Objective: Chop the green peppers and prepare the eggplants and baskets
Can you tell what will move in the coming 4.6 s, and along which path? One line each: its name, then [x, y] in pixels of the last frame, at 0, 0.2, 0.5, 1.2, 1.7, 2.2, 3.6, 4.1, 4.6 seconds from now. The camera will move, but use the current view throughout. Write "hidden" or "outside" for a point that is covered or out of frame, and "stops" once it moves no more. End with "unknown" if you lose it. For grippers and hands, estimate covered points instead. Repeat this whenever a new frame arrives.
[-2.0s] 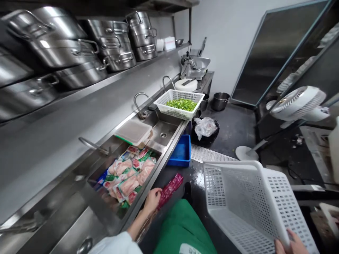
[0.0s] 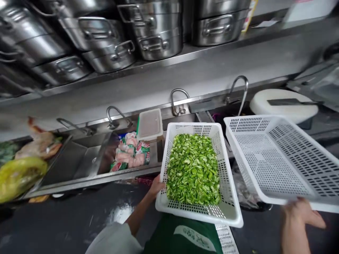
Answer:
white basket of chopped green peppers: [195, 169] [194, 169] [192, 168] [190, 164] [177, 164] [144, 126] [142, 121] stops
empty white perforated basket: hidden hidden [259, 143] [253, 143] [253, 143] [253, 143] hidden [218, 134] [209, 125]

